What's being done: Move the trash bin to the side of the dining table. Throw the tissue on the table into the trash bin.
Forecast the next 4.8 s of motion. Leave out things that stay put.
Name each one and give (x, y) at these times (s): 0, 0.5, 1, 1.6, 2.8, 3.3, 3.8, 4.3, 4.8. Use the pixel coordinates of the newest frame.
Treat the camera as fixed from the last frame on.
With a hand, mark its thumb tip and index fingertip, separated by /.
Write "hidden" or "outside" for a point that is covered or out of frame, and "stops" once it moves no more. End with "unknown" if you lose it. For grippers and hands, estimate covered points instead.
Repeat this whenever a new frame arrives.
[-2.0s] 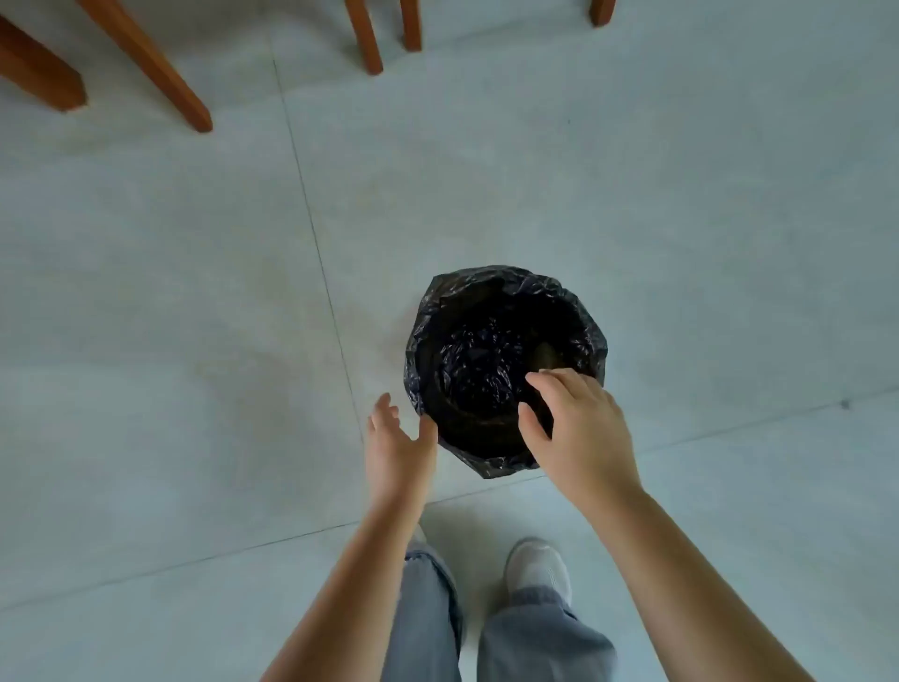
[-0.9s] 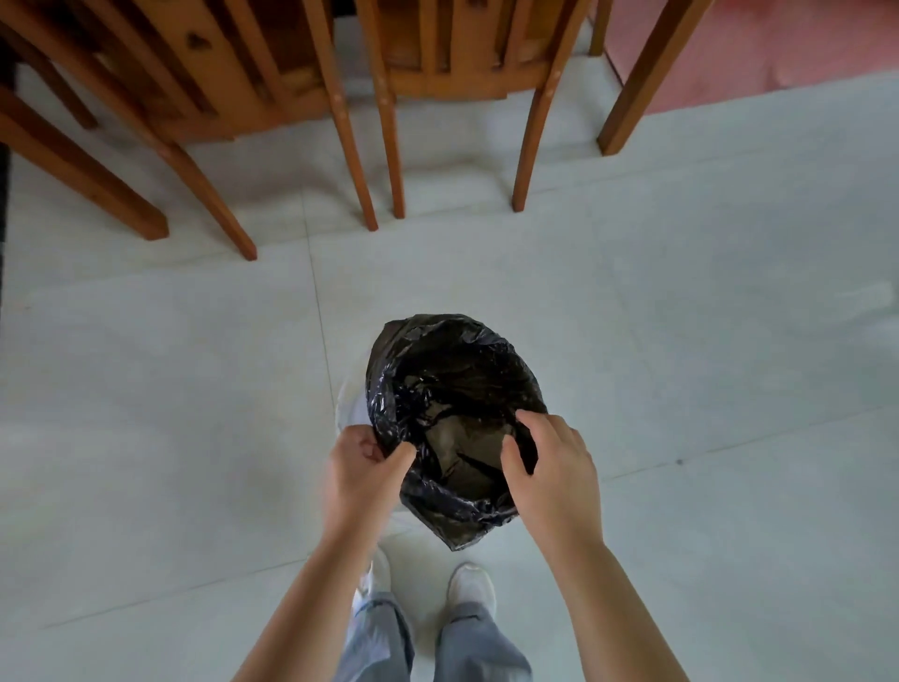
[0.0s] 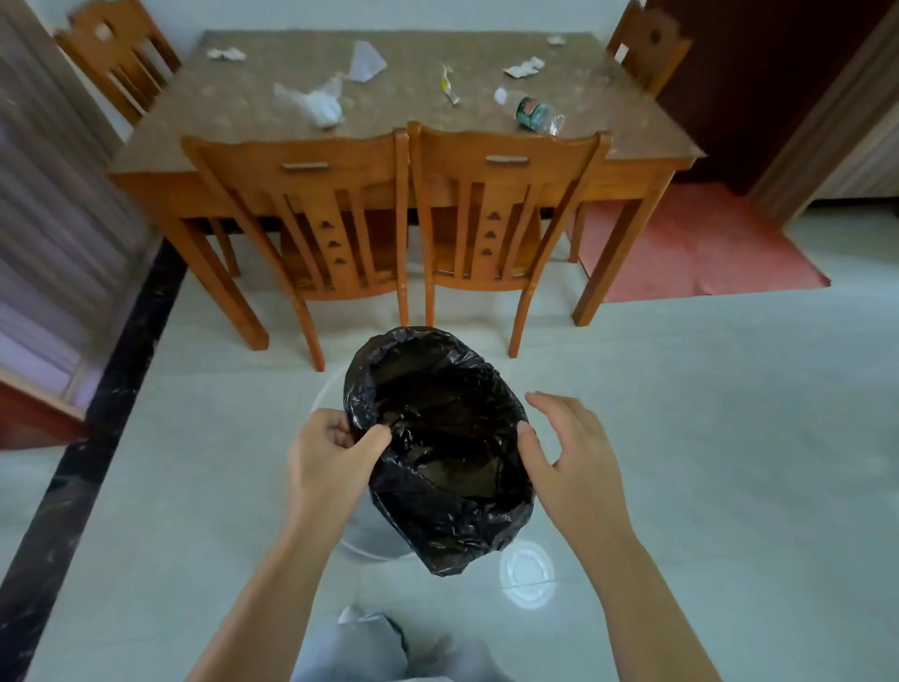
trash bin with black liner: (433, 447) (269, 374) outside outside outside outside outside outside outside
left hand: (382, 431)/(357, 435) (194, 358)/(175, 371) outside outside outside outside outside outside outside
right hand: (521, 421)/(521, 393) (365, 329)/(364, 297) (163, 288)/(163, 261) (124, 173)/(122, 159) outside outside outside (220, 36)/(229, 35) (234, 57)/(240, 59)

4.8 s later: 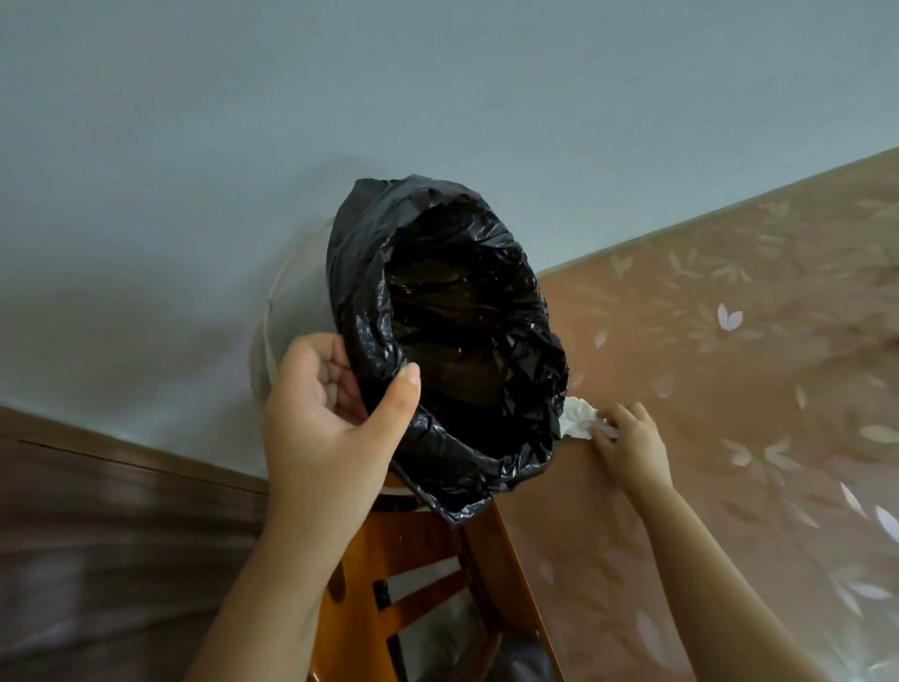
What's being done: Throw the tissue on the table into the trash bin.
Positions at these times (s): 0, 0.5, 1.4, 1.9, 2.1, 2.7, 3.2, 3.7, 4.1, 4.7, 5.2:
trash bin with black liner: (433, 346) (437, 411) (493, 575) outside outside hidden hidden hidden hidden hidden hidden
crumpled white tissue: (580, 419) (622, 430) hidden hidden hidden hidden hidden hidden hidden hidden hidden
left hand: (415, 369)/(379, 351) (398, 416)/(370, 399) (437, 547)/(416, 518) outside outside unknown
right hand: (596, 429)/(600, 421) (644, 459)/(642, 457) (624, 557)/(640, 506) outside outside unknown

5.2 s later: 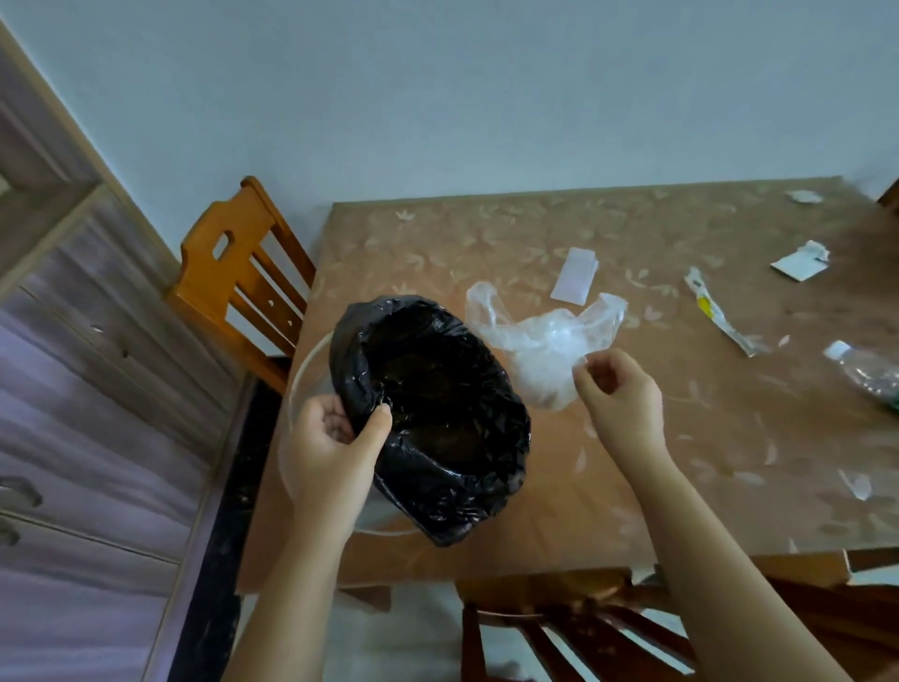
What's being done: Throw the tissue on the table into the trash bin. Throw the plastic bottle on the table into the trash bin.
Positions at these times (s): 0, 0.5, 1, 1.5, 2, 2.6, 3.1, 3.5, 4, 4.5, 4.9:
trash bin with black liner: (421, 416) (393, 447) (447, 510) (883, 507) outside outside outside outside outside outside outside
crumpled translucent plastic bag: (548, 347) (400, 449) (448, 512) (831, 504) outside outside outside outside outside hidden hidden
plastic bottle with green label: (871, 374) (871, 374) (871, 374) (871, 374) (871, 374) (871, 374) (871, 374) outside outside outside outside
left hand: (385, 402)/(361, 408) (349, 437)/(325, 438) (401, 496)/(379, 491) (832, 485)/(806, 485) outside outside outside outside outside outside outside
right hand: (578, 364)/(578, 370) (474, 431)/(469, 408) (603, 543)/(607, 508) outside outside outside outside outside outside outside outside

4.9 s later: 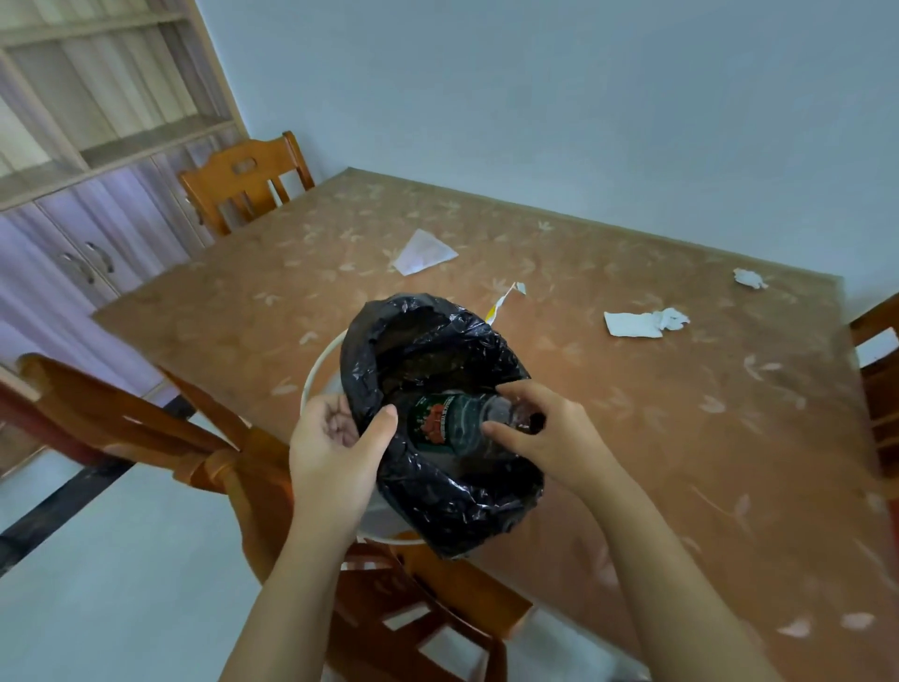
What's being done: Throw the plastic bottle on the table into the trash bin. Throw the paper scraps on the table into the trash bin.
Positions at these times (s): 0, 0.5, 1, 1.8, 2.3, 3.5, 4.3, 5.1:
trash bin with black liner: (435, 422) (428, 489) (611, 665) outside outside outside (893, 232) outside
plastic bottle with green label: (449, 422) (461, 488) (631, 653) outside outside (895, 246) (873, 238) (885, 259)
small crumpled white paper scrap: (749, 278) (749, 278) (749, 278) (749, 278) (749, 278) (749, 278) (748, 294) (832, 235)
left hand: (386, 404)/(362, 420) (376, 454)/(346, 471) (549, 597)/(517, 602) outside outside outside (898, 235)/outside outside
right hand: (481, 422)/(490, 385) (597, 512)/(604, 487) outside outside outside (826, 259)/(808, 252) (759, 284)/(753, 289) (855, 231)/(860, 224)

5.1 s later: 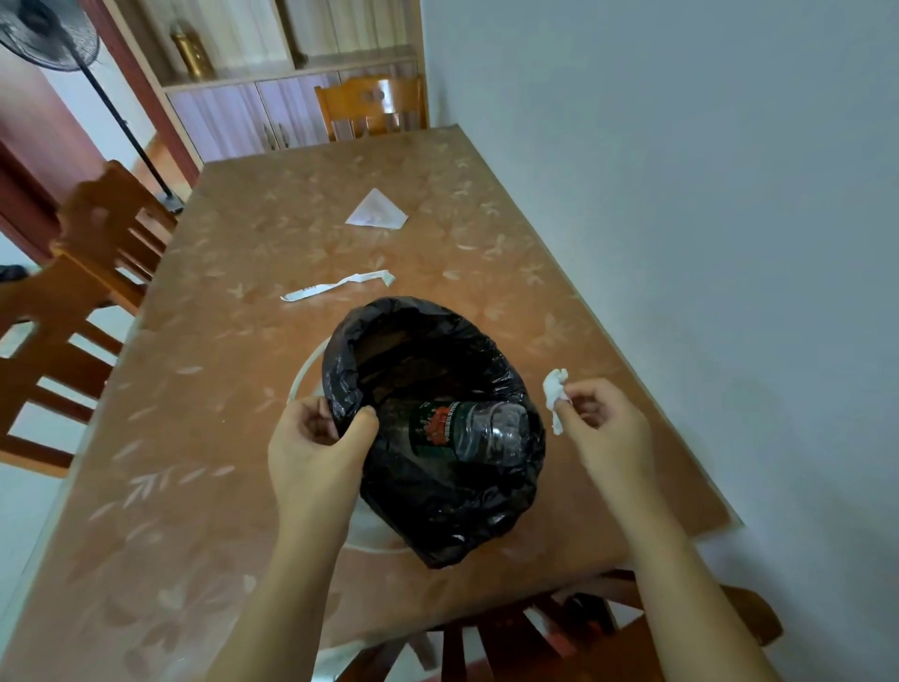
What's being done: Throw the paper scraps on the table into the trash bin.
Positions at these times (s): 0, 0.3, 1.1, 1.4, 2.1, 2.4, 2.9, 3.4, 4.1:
trash bin with black liner: (428, 429) (375, 455) outside (69, 437) (208, 329) (194, 320) (190, 342) (97, 374) (14, 396)
plastic bottle with green label: (449, 429) (396, 451) outside (91, 434) (226, 326) (210, 317) (208, 342) (118, 372) (36, 394)
small crumpled white paper scrap: (555, 394) (436, 397) hidden hidden hidden hidden hidden hidden hidden
twisted white paper scrap: (438, 387) (438, 387) (438, 387) (438, 387) (435, 387) (423, 405) (415, 420) (234, 346) hidden
left hand: (365, 411)/(338, 429) (306, 440)/(282, 457) outside (22, 423)/(2, 446) (167, 316)/(148, 330) (161, 306)/(143, 319) (148, 330)/(126, 344) (49, 356)/(45, 371) outside
right hand: (555, 400)/(557, 394) (439, 410)/(434, 408) (256, 466)/(241, 460) (351, 426)/(352, 417) (412, 383)/(432, 375) (406, 405)/(420, 403) (401, 423)/(403, 420) (217, 362)/(185, 354) (197, 405)/(178, 389)

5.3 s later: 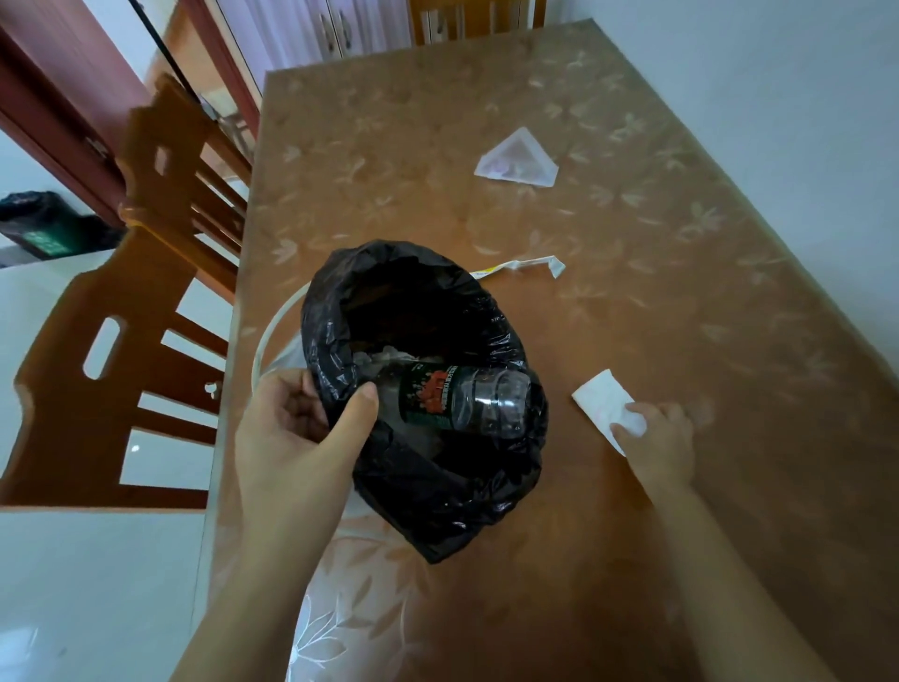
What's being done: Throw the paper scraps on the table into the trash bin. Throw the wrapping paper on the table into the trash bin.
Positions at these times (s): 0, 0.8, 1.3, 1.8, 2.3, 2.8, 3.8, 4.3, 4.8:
trash bin with black liner: (419, 394) (324, 539) outside outside outside outside outside outside outside
plastic bottle with green label: (447, 395) (360, 536) (215, 671) outside outside outside outside outside outside
flat white rectangular paper: (607, 408) (578, 490) (310, 501) outside outside outside outside outside (75, 8)
left hand: (371, 384)/(339, 390) (249, 515)/(219, 540) outside outside unknown
right hand: (615, 428)/(627, 411) (595, 509)/(591, 509) (354, 509)/(335, 520) outside outside outside outside (35, 62)/(37, 46) (214, 115)/(227, 110)

